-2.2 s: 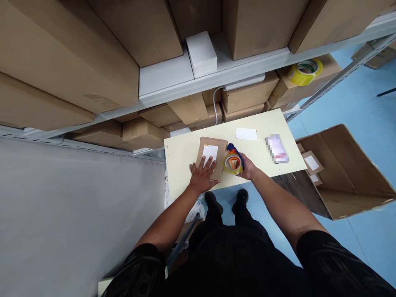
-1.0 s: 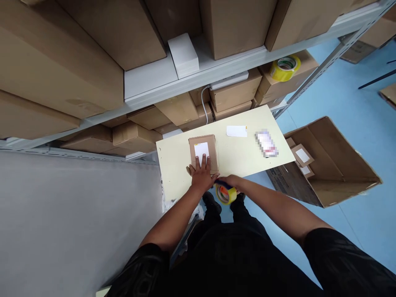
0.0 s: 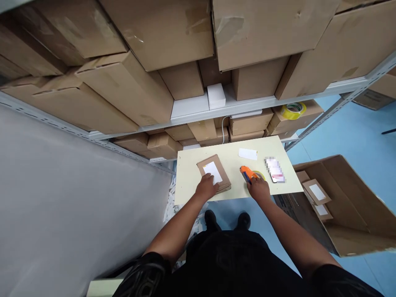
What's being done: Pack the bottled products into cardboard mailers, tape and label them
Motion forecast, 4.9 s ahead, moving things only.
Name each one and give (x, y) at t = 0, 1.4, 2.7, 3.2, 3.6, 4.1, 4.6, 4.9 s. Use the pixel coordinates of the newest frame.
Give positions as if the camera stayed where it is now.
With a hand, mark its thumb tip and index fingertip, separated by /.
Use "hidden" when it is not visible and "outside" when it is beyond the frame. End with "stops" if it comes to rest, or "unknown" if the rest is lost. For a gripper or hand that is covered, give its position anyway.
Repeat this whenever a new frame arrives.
white shipping label: (248, 153) (248, 153) (248, 153) (248, 153) (248, 155) (255, 147) (234, 145) (219, 148)
left hand: (218, 182)/(214, 176) (193, 183)/(199, 181) (246, 154)/(248, 154) (244, 157)/(245, 155) (243, 155)/(243, 156) (249, 147)/(249, 148) (216, 148)/(217, 143) (192, 155)/(196, 159)

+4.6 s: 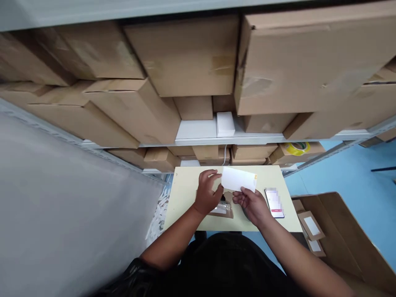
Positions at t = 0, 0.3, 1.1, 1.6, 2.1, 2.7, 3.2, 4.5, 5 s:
white shipping label: (239, 180) (224, 182) (219, 190) (232, 189) (224, 193) (220, 191) (208, 186) (225, 194) (222, 191)
translucent label backing sheet: hidden hidden hidden hidden hidden hidden hidden (177, 191) (149, 209)
left hand: (221, 184)/(223, 178) (198, 195)/(199, 196) (194, 208)/(194, 211) (191, 204)/(194, 204) (191, 205)/(194, 206) (196, 199)/(198, 201) (202, 194)/(203, 198) (163, 194)/(165, 195) (137, 208)/(135, 210)
right hand: (240, 187)/(237, 188) (220, 193)/(220, 196) (215, 205)/(217, 203) (208, 207)/(212, 205) (203, 214)/(208, 213) (201, 209)/(205, 213) (207, 202)/(210, 200) (234, 200)/(236, 204) (225, 200)/(227, 200)

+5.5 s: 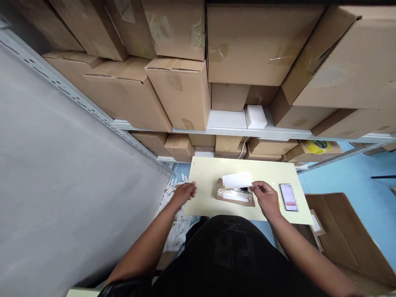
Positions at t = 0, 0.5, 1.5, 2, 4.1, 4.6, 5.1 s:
small brown cardboard mailer: (235, 194) (235, 194) (233, 192) (231, 183) (335, 262) stops
white shipping label: (238, 180) (235, 191) (231, 192) (230, 182) (335, 262) stops
left hand: (195, 183)/(195, 189) (228, 190)/(225, 192) (220, 189)/(219, 188) (213, 179)/(216, 180) outside outside (350, 215)/(341, 215)
right hand: (252, 186)/(252, 185) (253, 197)/(251, 196) (251, 200)/(250, 196) (249, 192)/(247, 187) outside outside unknown

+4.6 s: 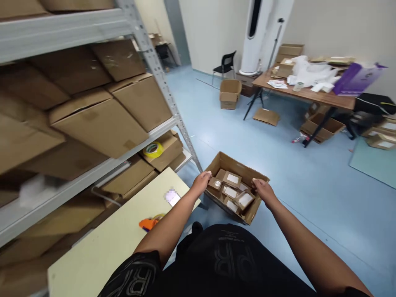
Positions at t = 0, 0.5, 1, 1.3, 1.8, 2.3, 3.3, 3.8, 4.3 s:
left hand: (210, 171)/(213, 176) (161, 211)/(167, 210) (90, 291)/(104, 281) outside outside unknown

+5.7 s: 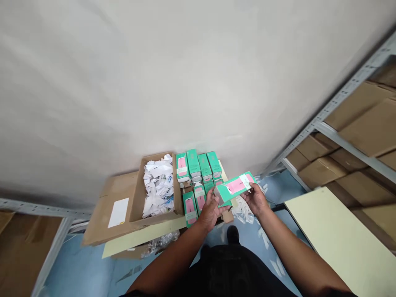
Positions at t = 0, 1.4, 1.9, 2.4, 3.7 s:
green product box: (235, 188) outside (362, 219) (353, 218) (356, 214)
left hand: (219, 196)/(218, 188) outside (361, 217)/(383, 214) (352, 209)/(366, 210) (374, 204)/(369, 202)
right hand: (249, 183)/(247, 183) (386, 245)/outside (358, 225)/(367, 224) (356, 227)/(359, 228) (361, 220)/(362, 227)

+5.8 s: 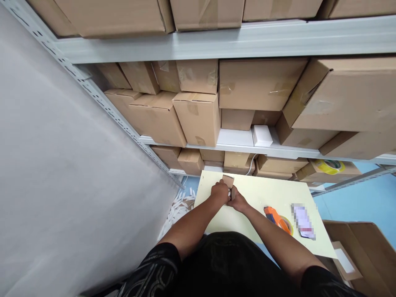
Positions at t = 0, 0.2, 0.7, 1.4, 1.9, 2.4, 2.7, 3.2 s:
green product box: (228, 192) (227, 193) (224, 197) (223, 201) (223, 201) (223, 201) (223, 201) hidden
pale blue bottle: hidden (227, 193) (222, 178) (238, 180) (246, 186) (240, 186) (227, 190) (217, 196)
left hand: (228, 200)/(225, 191) (228, 199)/(224, 188) (216, 170)/(214, 162) (238, 170)/(232, 163) (247, 177)/(244, 173) (244, 182)/(238, 176) (233, 184)/(227, 176) (221, 190)/(219, 179)

